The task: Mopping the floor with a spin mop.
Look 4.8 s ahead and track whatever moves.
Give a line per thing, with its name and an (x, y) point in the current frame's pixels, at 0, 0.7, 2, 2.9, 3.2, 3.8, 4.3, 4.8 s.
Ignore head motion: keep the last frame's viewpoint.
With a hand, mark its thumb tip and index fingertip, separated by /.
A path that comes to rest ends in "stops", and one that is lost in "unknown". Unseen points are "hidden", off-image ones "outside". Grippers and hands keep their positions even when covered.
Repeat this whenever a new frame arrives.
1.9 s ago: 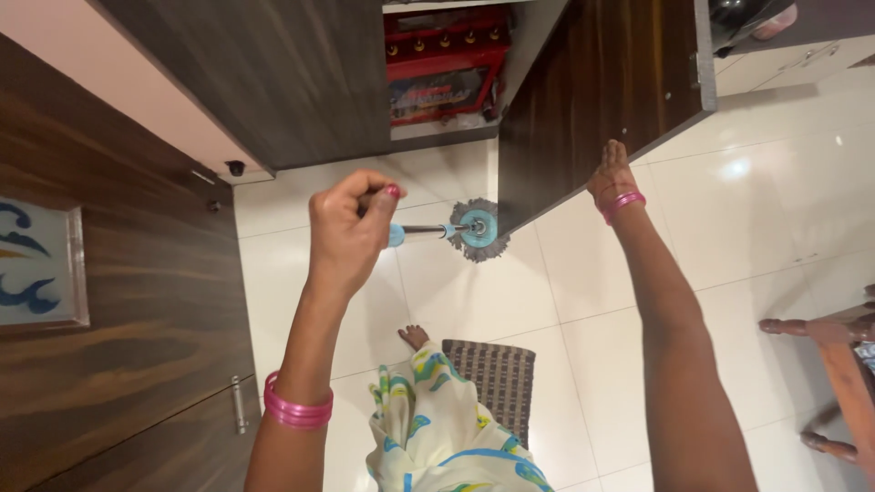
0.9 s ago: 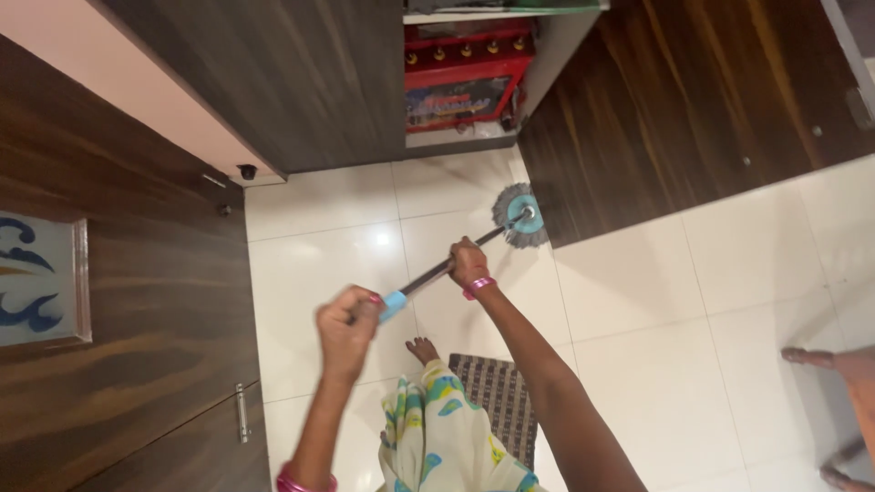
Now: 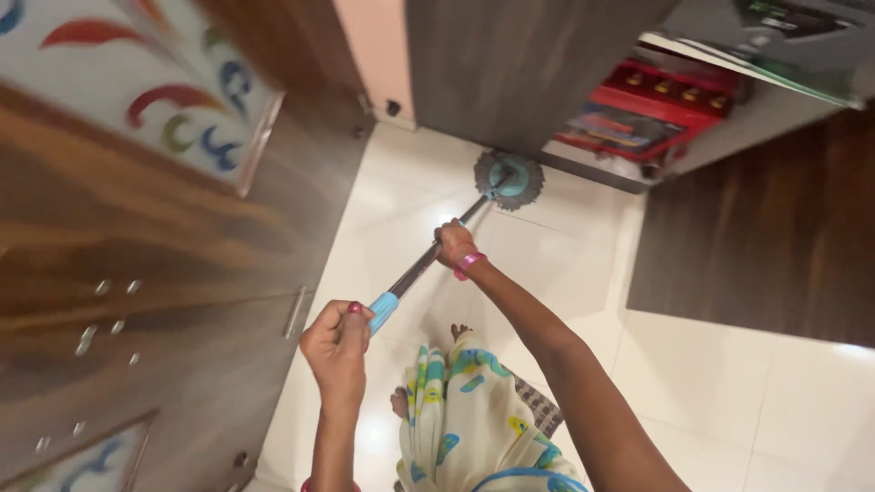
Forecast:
spin mop with blue and steel handle: (448, 239) (356, 248) (321, 491) outside outside outside (445, 365) (516, 374)
left hand: (359, 309)/(369, 318) (304, 407)/(320, 401) outside outside outside outside outside (464, 476)/(481, 479)
right hand: (440, 247)/(439, 245) (369, 272)/(363, 267) (355, 447)/(351, 445) outside outside outside (445, 319)/(440, 321) (515, 341)/(511, 332)

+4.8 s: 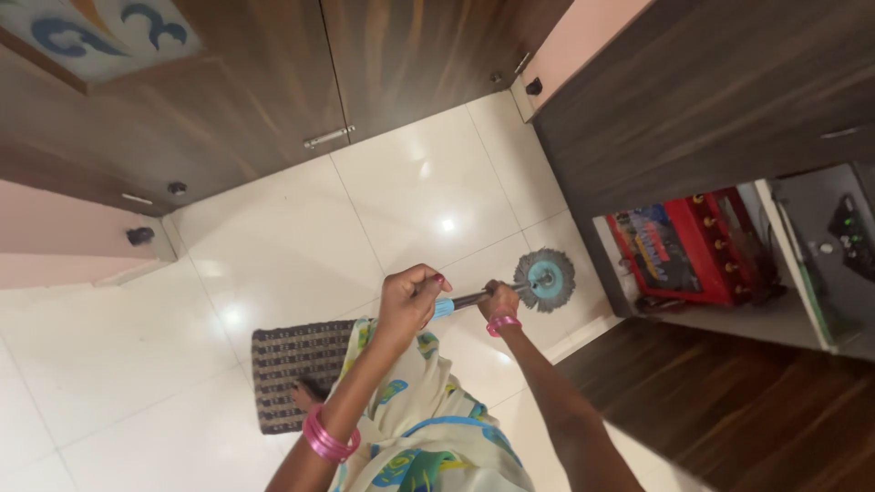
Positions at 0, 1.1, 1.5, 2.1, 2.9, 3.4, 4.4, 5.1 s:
spin mop with blue and steel handle: (489, 294) (171, 301) (275, 177) (185, 224) (328, 304) (434, 361) (448, 427) (105, 405)
left hand: (439, 282)/(447, 296) outside (242, 11)/outside outside/(21, 182) (136, 330)/(156, 344) (340, 348)/(354, 371) (360, 455)/(371, 469) outside
right hand: (483, 295)/(486, 288) (219, 265)/(219, 248) (296, 178)/(307, 150) (227, 228)/(234, 216) (330, 289)/(329, 287) (431, 339)/(431, 335) (435, 390)/(433, 392) (139, 367)/(140, 368)

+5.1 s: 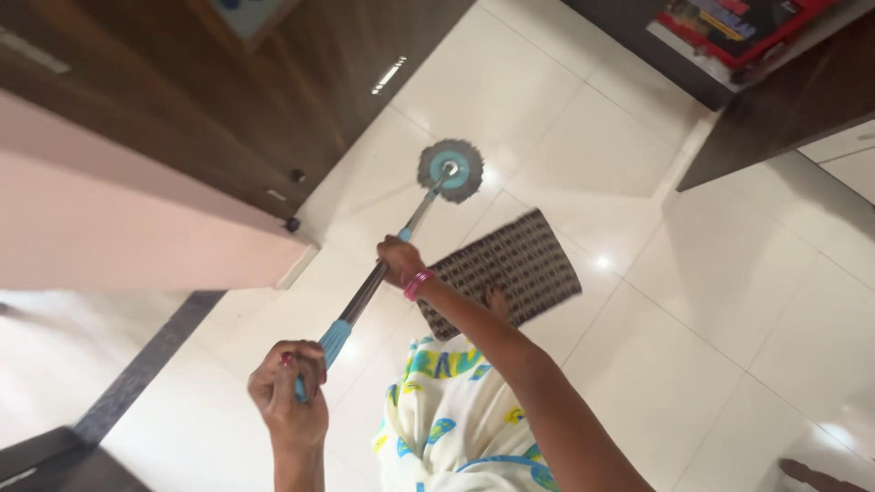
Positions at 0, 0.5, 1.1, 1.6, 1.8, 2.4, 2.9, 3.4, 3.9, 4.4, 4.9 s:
spin mop with blue and steel handle: (399, 243) (326, 302) (518, 228) (670, 294) (662, 305) (490, 266) (325, 261) (437, 234) (600, 307) (627, 401) (488, 319)
left hand: (289, 350)/(317, 353) (156, 450)/(184, 445) (425, 269)/(438, 274) (621, 277)/(626, 288) (617, 276)/(623, 287) (382, 274)/(390, 284) (95, 298)/(102, 309) (313, 260)/(324, 271) (520, 284)/(525, 299) (583, 358)/(584, 371) (375, 307)/(380, 319)
right hand: (381, 258)/(383, 257) (329, 317)/(329, 313) (497, 249)/(500, 246) (637, 300)/(642, 300) (617, 303)/(628, 310) (457, 261)/(463, 268) (317, 268)/(322, 264) (430, 246)/(430, 241) (572, 309)/(574, 304) (586, 382)/(588, 395) (465, 306)/(467, 309)

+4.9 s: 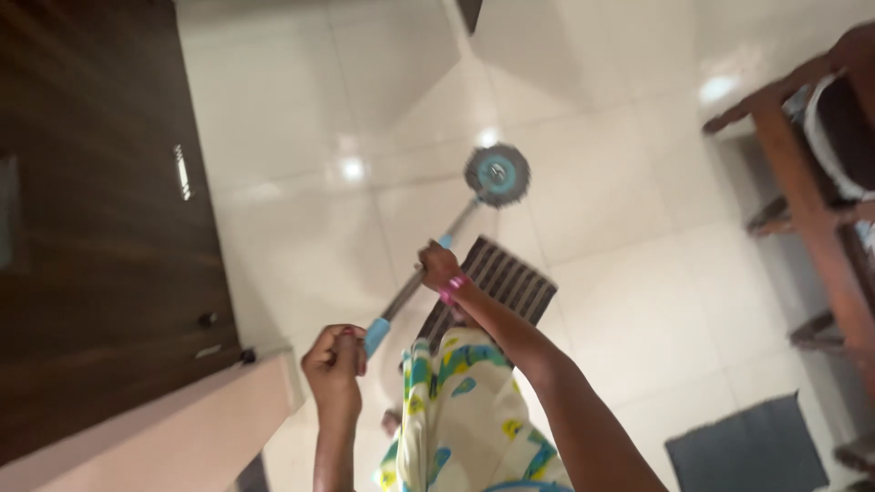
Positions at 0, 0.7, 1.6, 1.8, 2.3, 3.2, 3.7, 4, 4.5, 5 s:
spin mop with blue and steel handle: (440, 251) (308, 331) (602, 199) (639, 222) (561, 259) (331, 410) (514, 306) (622, 334) (622, 355) (482, 374)
left hand: (350, 334)/(362, 337) outside (545, 235)/(555, 241) (580, 243)/(589, 249) (484, 311)/(494, 313) outside (432, 382)/(446, 388) (551, 346)/(558, 355) (580, 342)/(588, 349) outside
right hand: (421, 264)/(424, 264) (309, 343)/(307, 335) (578, 222)/(575, 212) (610, 244)/(610, 233) (522, 277)/(531, 275) (312, 410)/(316, 400) (482, 309)/(490, 307) (585, 333)/(588, 331) (577, 337)/(587, 349) (447, 369)/(454, 371)

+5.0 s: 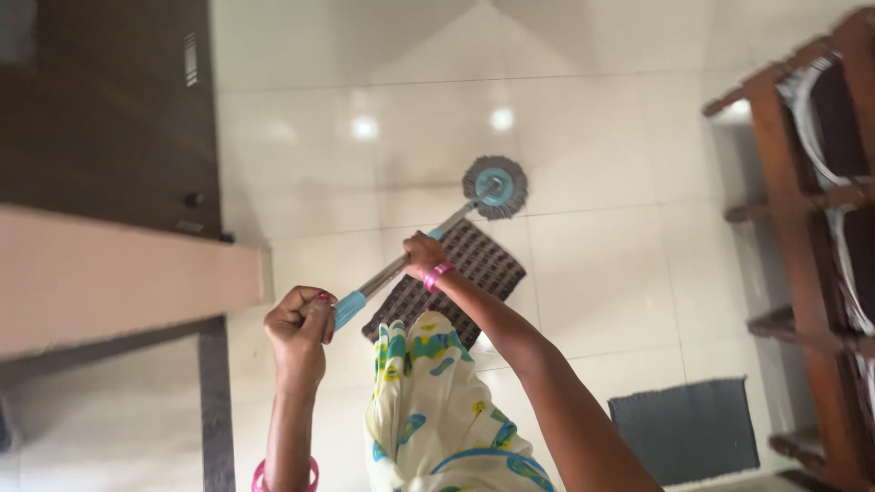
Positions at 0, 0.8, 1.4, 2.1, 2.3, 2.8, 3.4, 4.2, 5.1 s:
spin mop with blue and steel handle: (427, 242) (377, 266) (357, 141) (228, 120) (217, 155) (282, 283) (369, 444) (346, 386) (367, 477)
left hand: (323, 299)/(333, 303) (284, 303)/(301, 310) (279, 140)/(291, 144) (226, 195)/(237, 188) (231, 232)/(237, 222) (331, 384)/(334, 369) outside outside outside
right hand: (404, 259)/(409, 261) (380, 252)/(392, 258) (376, 145)/(376, 146) (269, 143)/(265, 144) (259, 177)/(259, 176) (307, 273)/(308, 276) (387, 416)/(387, 411) (357, 371)/(362, 366) (386, 457)/(385, 447)

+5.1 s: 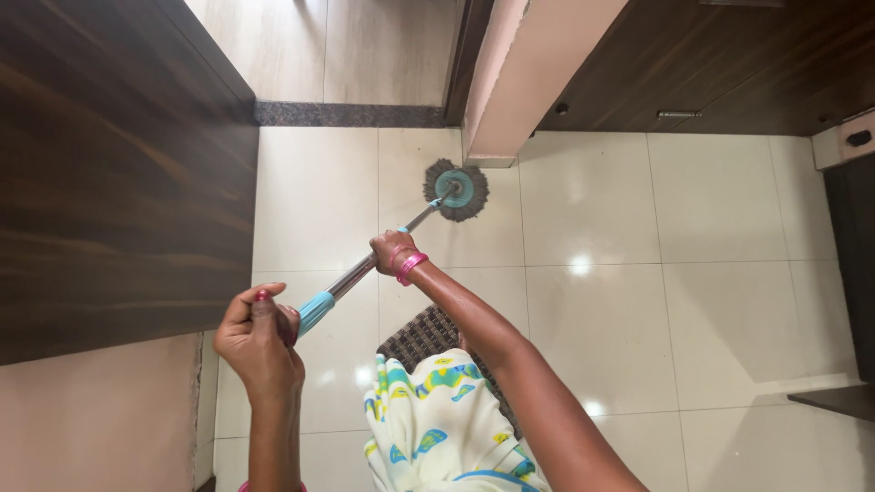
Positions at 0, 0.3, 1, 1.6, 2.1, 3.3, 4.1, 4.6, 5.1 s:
spin mop with blue and steel handle: (396, 236) (438, 253) (599, 242) (567, 174) (540, 211) (504, 289) (552, 254) (438, 258) (514, 334)
left hand: (262, 289)/(280, 289) (287, 281)/(311, 285) (545, 223)/(553, 234) (534, 218)/(546, 220) (516, 265)/(530, 265) (364, 328)/(392, 343) (473, 247)/(482, 261) (290, 276)/(310, 300) (406, 304)/(411, 333)
right hand: (373, 259)/(382, 259) (417, 260)/(425, 264) (569, 255)/(570, 257) (538, 211)/(536, 206) (518, 240)/(517, 237) (486, 291)/(489, 293) (516, 267)/(523, 273) (408, 266)/(414, 268) (498, 317)/(498, 327)

